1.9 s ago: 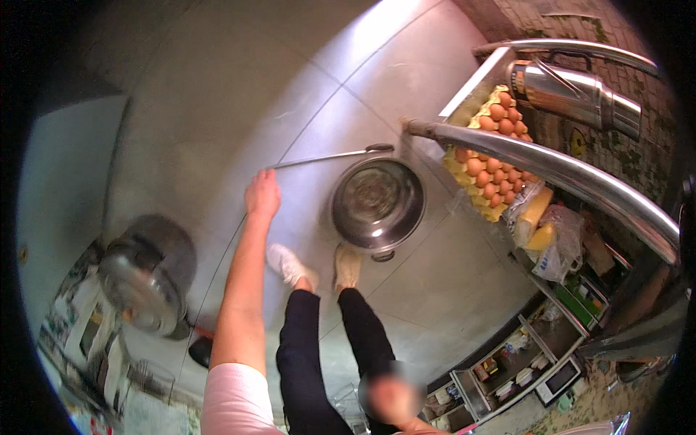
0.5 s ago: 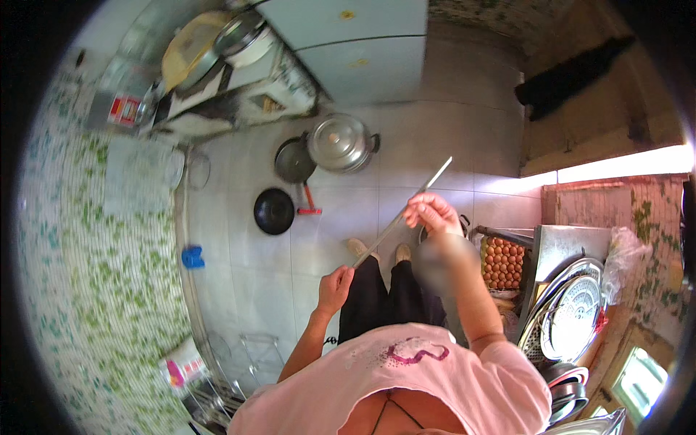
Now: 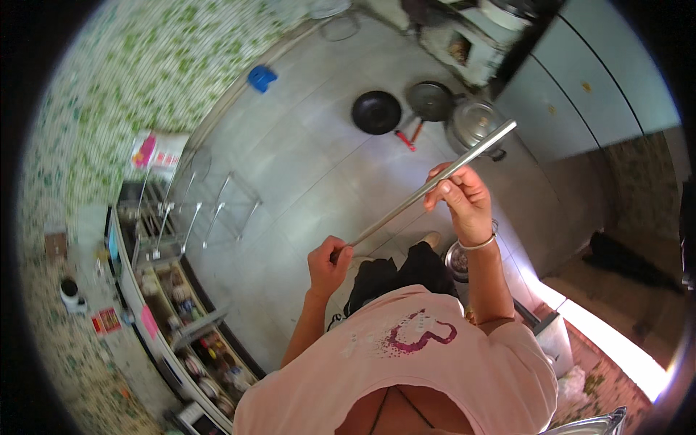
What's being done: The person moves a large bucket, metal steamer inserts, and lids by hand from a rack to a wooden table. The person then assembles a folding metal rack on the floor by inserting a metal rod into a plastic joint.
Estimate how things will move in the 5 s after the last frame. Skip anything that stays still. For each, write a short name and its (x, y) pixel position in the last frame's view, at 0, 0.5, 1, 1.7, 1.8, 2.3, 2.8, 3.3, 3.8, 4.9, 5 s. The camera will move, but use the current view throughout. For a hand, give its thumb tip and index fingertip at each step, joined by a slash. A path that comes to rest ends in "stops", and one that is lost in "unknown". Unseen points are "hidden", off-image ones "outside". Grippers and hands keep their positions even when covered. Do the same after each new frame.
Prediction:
thin steel rod: (430, 187) (252, 249) (199, 204) (173, 166) (168, 163) (158, 154) (150, 134) (144, 132) (140, 153) (202, 189) (209, 191)
left hand: (348, 245)/(340, 251) (242, 294)/(233, 294) (199, 268)/(201, 263) (179, 216)/(176, 213) (173, 212)/(171, 210) (161, 196)/(160, 194) (157, 161)/(157, 161) (176, 208)/(180, 203) (184, 227)/(185, 223) (211, 195)/(214, 193) (221, 202)/(224, 201)
right hand: (445, 182)/(435, 172) (259, 223)/(255, 215) (202, 177)/(203, 175) (171, 152)/(172, 154) (167, 149)/(168, 151) (157, 142)/(160, 142) (147, 126)/(150, 128) (134, 121)/(137, 123) (131, 148)/(134, 149) (199, 194)/(202, 193) (206, 195)/(209, 193)

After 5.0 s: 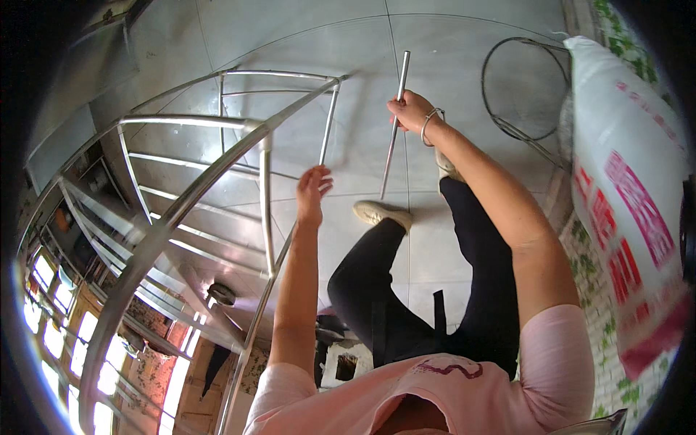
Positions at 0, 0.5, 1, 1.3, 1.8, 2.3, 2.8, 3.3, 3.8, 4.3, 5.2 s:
thin steel rod: (395, 123) (388, 112) (354, 117) (348, 114) (350, 113) (348, 113) (348, 113) (350, 118) stops
thin steel rod: (259, 169) (271, 91) (284, 93) (292, 94) (295, 101) (285, 102) (285, 103) (291, 105) (285, 105) (281, 105) (280, 107)
left hand: (317, 171)/(323, 167) (309, 93)/(316, 104) (318, 88)/(322, 93) (316, 93)/(321, 94) (317, 98)/(325, 99) (314, 101)/(321, 101) (318, 102)/(323, 106) (319, 105)/(326, 105) (327, 108)/(333, 108) (331, 114)/(329, 109) (325, 110)/(327, 116)
right hand: (389, 103)/(393, 108) (378, 100)/(381, 104) (340, 105)/(341, 107) (328, 104)/(330, 107) (331, 103)/(333, 107) (329, 105)/(331, 108) (330, 105)/(331, 109) (334, 105)/(334, 110) (334, 106)/(339, 108) (335, 103)/(337, 107) (334, 107)/(335, 112)

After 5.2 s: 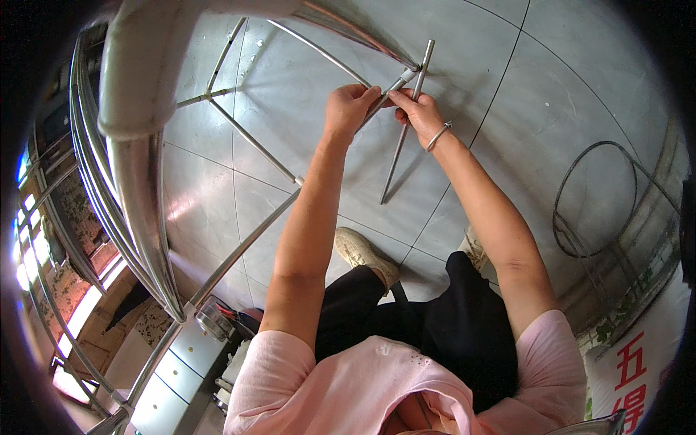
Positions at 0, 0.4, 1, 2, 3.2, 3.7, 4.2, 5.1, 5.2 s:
thin steel rod: (407, 122) (407, 121) (396, 112) (361, 159) (294, 68) (298, 74) (301, 79) (286, 81) (285, 82)
left hand: (376, 90)/(374, 100) (377, 91)/(377, 100) (372, 85)/(375, 94) (368, 174)/(375, 176) (345, 134)/(343, 125) (345, 134)/(339, 130) (344, 134)/(338, 130) (298, 86)/(306, 87) (296, 88)/(304, 87)
right hand: (392, 93)/(388, 100) (391, 91)/(387, 100) (381, 83)/(382, 93) (357, 121)/(350, 124) (335, 110)/(333, 103) (338, 115)/(338, 110) (340, 116)/(343, 110) (337, 124)/(340, 120) (338, 123)/(340, 122)

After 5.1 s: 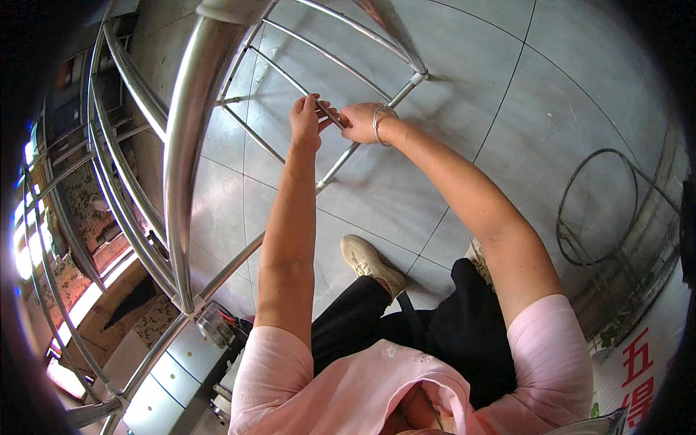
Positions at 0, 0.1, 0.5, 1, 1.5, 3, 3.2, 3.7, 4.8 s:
thin steel rod: (331, 55) (331, 55) (331, 55) (331, 55) (331, 55) (331, 55) (331, 55) (331, 55) (318, 49)
left hand: (313, 95)/(320, 96) (310, 97)/(318, 97) (311, 97)/(318, 97) (340, 109)/(346, 112) (337, 103)/(347, 112) (333, 124)/(346, 132) (346, 132)/(351, 137) (340, 154)/(338, 149) (372, 76)/(382, 84)
right hand: (349, 133)/(352, 129) (350, 132)/(352, 131) (348, 135)/(351, 130) (348, 128)/(350, 124) (358, 140)/(357, 139) (391, 93)/(386, 99) (386, 88)/(383, 94) (384, 83)/(384, 90) (383, 82)/(379, 90)

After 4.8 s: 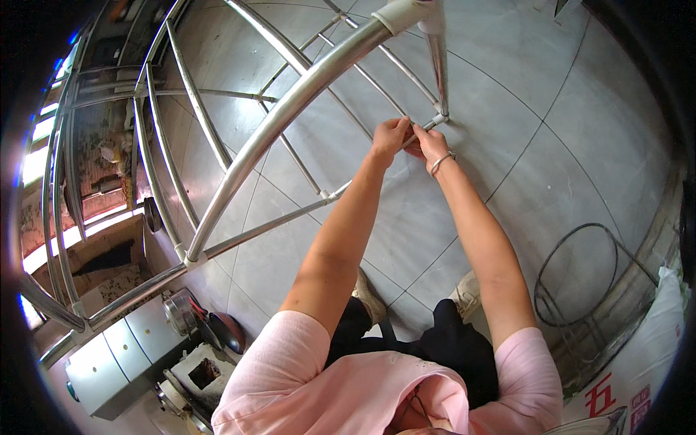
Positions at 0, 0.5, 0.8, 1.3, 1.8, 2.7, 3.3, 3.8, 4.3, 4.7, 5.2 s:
left hand: (407, 117)/(413, 126) (404, 113)/(410, 122) (403, 114)/(407, 127) (403, 116)/(408, 128) (398, 118)/(398, 128) (404, 117)/(404, 124) (403, 118)/(402, 127) (378, 137)/(370, 153) (368, 122)/(370, 130) (374, 129)/(375, 138) (370, 125)/(372, 134)
right hand: (415, 124)/(409, 131) (420, 118)/(404, 125) (419, 121)/(407, 131) (418, 123)/(414, 129) (418, 128)/(411, 134) (415, 124)/(412, 129) (410, 122)/(409, 127) (408, 124)/(408, 129) (396, 140)/(400, 151) (382, 146)/(387, 148) (377, 141)/(383, 145)

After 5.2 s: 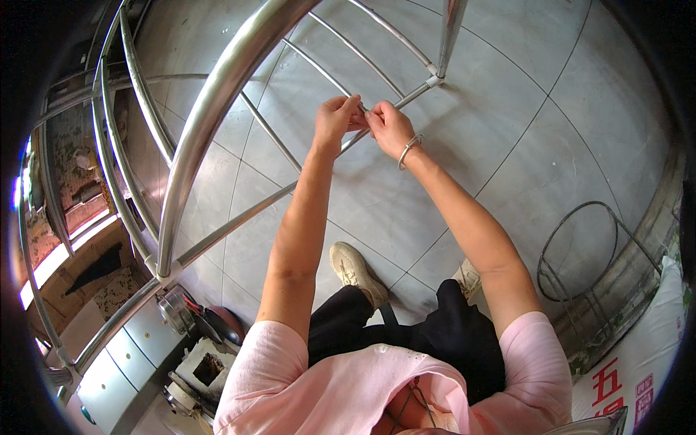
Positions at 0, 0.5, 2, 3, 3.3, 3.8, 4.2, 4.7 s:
left hand: (357, 96)/(361, 106) (355, 95)/(359, 105) (355, 96)/(360, 104) (352, 116)/(354, 114) (345, 104)/(348, 103) stops
right hand: (367, 114)/(373, 117) (363, 114)/(370, 118) (365, 115)/(371, 117) (368, 131)/(368, 140) (356, 121)/(361, 122) stops

